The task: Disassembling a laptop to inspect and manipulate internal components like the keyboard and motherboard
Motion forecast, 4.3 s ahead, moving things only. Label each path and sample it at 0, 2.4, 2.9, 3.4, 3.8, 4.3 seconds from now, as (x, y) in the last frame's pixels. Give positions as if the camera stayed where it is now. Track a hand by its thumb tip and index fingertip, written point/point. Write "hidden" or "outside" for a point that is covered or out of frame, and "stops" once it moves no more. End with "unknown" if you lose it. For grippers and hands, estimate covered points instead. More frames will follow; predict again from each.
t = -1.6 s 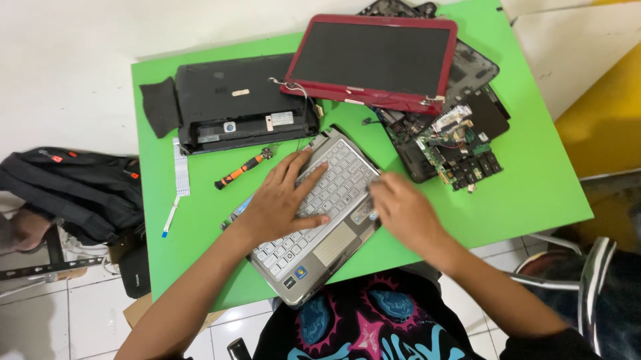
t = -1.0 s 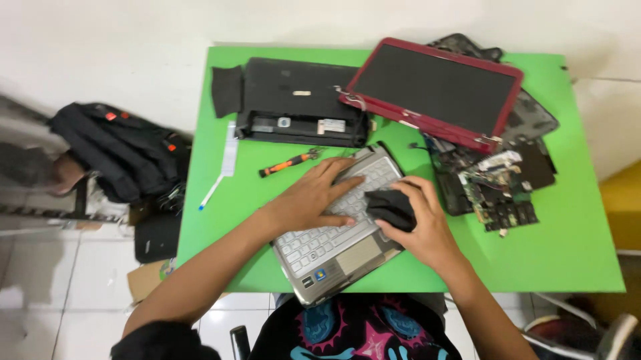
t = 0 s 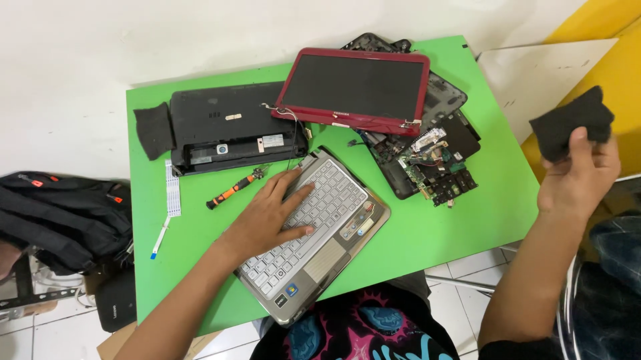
black cloth: (153, 130) (153, 130) (153, 130) (157, 128) (207, 138) (364, 204)

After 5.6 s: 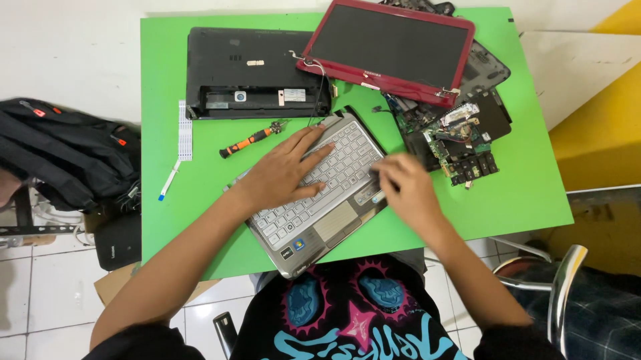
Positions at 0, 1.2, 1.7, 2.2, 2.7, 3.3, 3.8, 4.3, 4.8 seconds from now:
black cloth: (383, 178) (327, 198) (341, 197) (384, 186) (369, 172) (386, 169) (366, 136) (384, 170) (371, 137)
left hand: (324, 185)/(333, 146) (324, 187)/(332, 147) (324, 187)/(332, 148) (323, 186)/(332, 146) (327, 185)/(331, 144) (324, 186)/(331, 143) (313, 192)/(324, 154) (336, 203)/(335, 147) (330, 206)/(336, 148)
right hand: (378, 176)/(370, 170) (331, 209)/(326, 207) (352, 206)/(342, 198) (378, 184)/(375, 177) (368, 169)/(361, 165) (376, 167)/(373, 161) (360, 135)/(356, 131) (376, 168)/(372, 163) (367, 143)/(359, 138)

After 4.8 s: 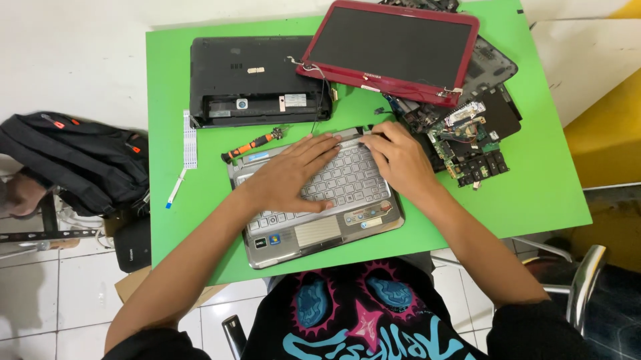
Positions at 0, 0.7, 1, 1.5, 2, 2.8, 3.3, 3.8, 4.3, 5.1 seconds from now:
black cloth: (375, 140) (368, 150) (363, 154) (354, 157) (378, 151) (358, 158) (378, 163) (341, 148) (357, 148) (347, 158)
left hand: (334, 210)/(339, 152) (333, 211)/(340, 152) (333, 211)/(339, 152) (332, 210)/(339, 152) (318, 194)/(315, 156) stops
right hand: (371, 145)/(363, 141) (366, 150)/(360, 150) (354, 150)/(347, 149) (354, 159)/(349, 156) (369, 151)/(368, 145) (356, 160)/(352, 156) (377, 165)/(366, 157) (348, 154)/(337, 149) (363, 152)/(356, 146) (351, 158)/(343, 154)

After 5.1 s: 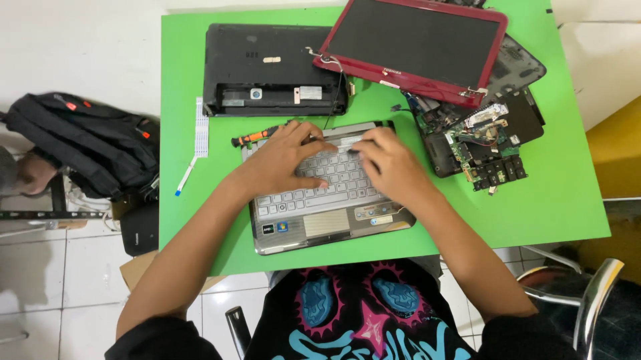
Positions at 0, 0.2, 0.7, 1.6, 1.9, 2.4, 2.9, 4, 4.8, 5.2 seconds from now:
silver laptop base with keyboard: (327, 188) (327, 188) (328, 194) (325, 202) (324, 200) (322, 198) (327, 195) (312, 190) (325, 190) (324, 190)
black cloth: (361, 155) (389, 151) (395, 145) (395, 143) (400, 141) (405, 148) (405, 155) (405, 182) (414, 175) (409, 164)
left hand: (327, 188)/(332, 152) (327, 188)/(329, 148) (341, 209)/(328, 152) (325, 174)/(324, 141) (320, 167)/(322, 142) (312, 157)/(316, 144) (318, 163)/(320, 141) (300, 150)/(308, 127) (320, 165)/(325, 148) (332, 201)/(339, 154)
right hand: (365, 155)/(357, 151) (383, 148)/(380, 142) (388, 140)/(388, 132) (378, 145)/(389, 129) (376, 150)/(385, 145) (379, 146)/(384, 149) (394, 132)/(390, 147) (374, 169)/(368, 155) (390, 175)/(401, 177) (396, 171)/(398, 150)

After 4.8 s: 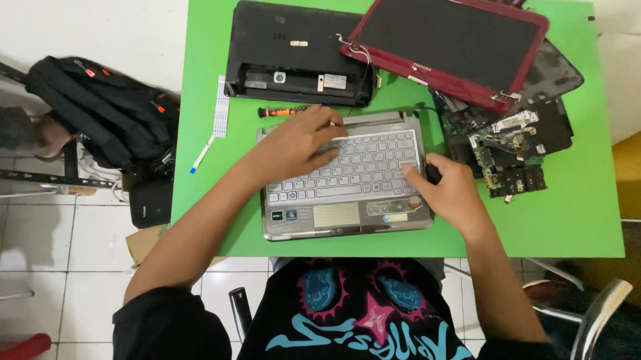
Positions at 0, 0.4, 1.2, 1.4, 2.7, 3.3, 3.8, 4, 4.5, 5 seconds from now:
silver laptop base with keyboard: (344, 178) (355, 170) stops
black cloth: (432, 173) (427, 162) (420, 198) (401, 191) (394, 137) (362, 141) (361, 153) (339, 183) (347, 170) (337, 175)
left hand: (337, 153)/(344, 137) (345, 191)/(357, 144) (353, 194)/(364, 145) (360, 193)/(372, 146) (333, 146)/(340, 127) (328, 160)/(337, 135) (332, 202)/(349, 133) (332, 201)/(349, 133) (335, 196)/(350, 130) (335, 193)/(350, 128)
right hand: (407, 170)/(417, 174) (413, 167)/(417, 146) (426, 199)/(411, 186) (402, 193)/(391, 178) (391, 138)/(387, 128) (367, 150)/(364, 147) (366, 162)/(361, 156) (347, 190)/(341, 184) (346, 175)/(343, 169) (343, 182)/(342, 177)

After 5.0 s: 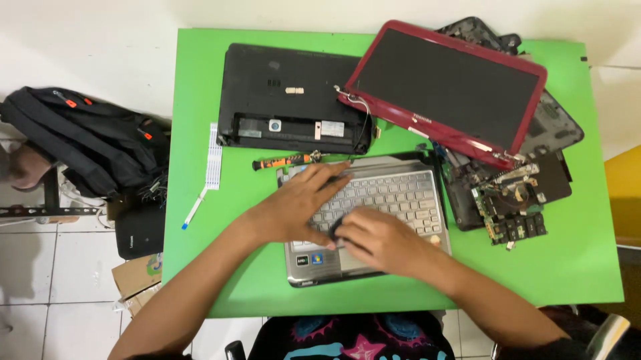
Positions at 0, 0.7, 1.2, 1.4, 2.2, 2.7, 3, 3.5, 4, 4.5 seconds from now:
black cloth: (338, 229) (358, 202) (376, 197) (370, 203) (363, 194) (377, 194) (349, 211) (321, 236) hidden hidden
left hand: (338, 252)/(350, 181) (337, 250)/(350, 182) (338, 251)/(350, 182) (336, 252)/(349, 180) (337, 255)/(349, 183) (337, 254)/(349, 184) (338, 249)/(349, 185) (314, 202)/(308, 190) (301, 191)/(303, 188) (300, 191)/(299, 189)
right hand: (344, 237)/(343, 230) (363, 222)/(357, 214) (370, 202)/(368, 187) (366, 206)/(365, 194) (370, 198)/(360, 196) (379, 200)/(371, 194) (353, 221)/(348, 214) (331, 232)/(323, 232) (294, 219)/(288, 219) (294, 248)/(289, 247)

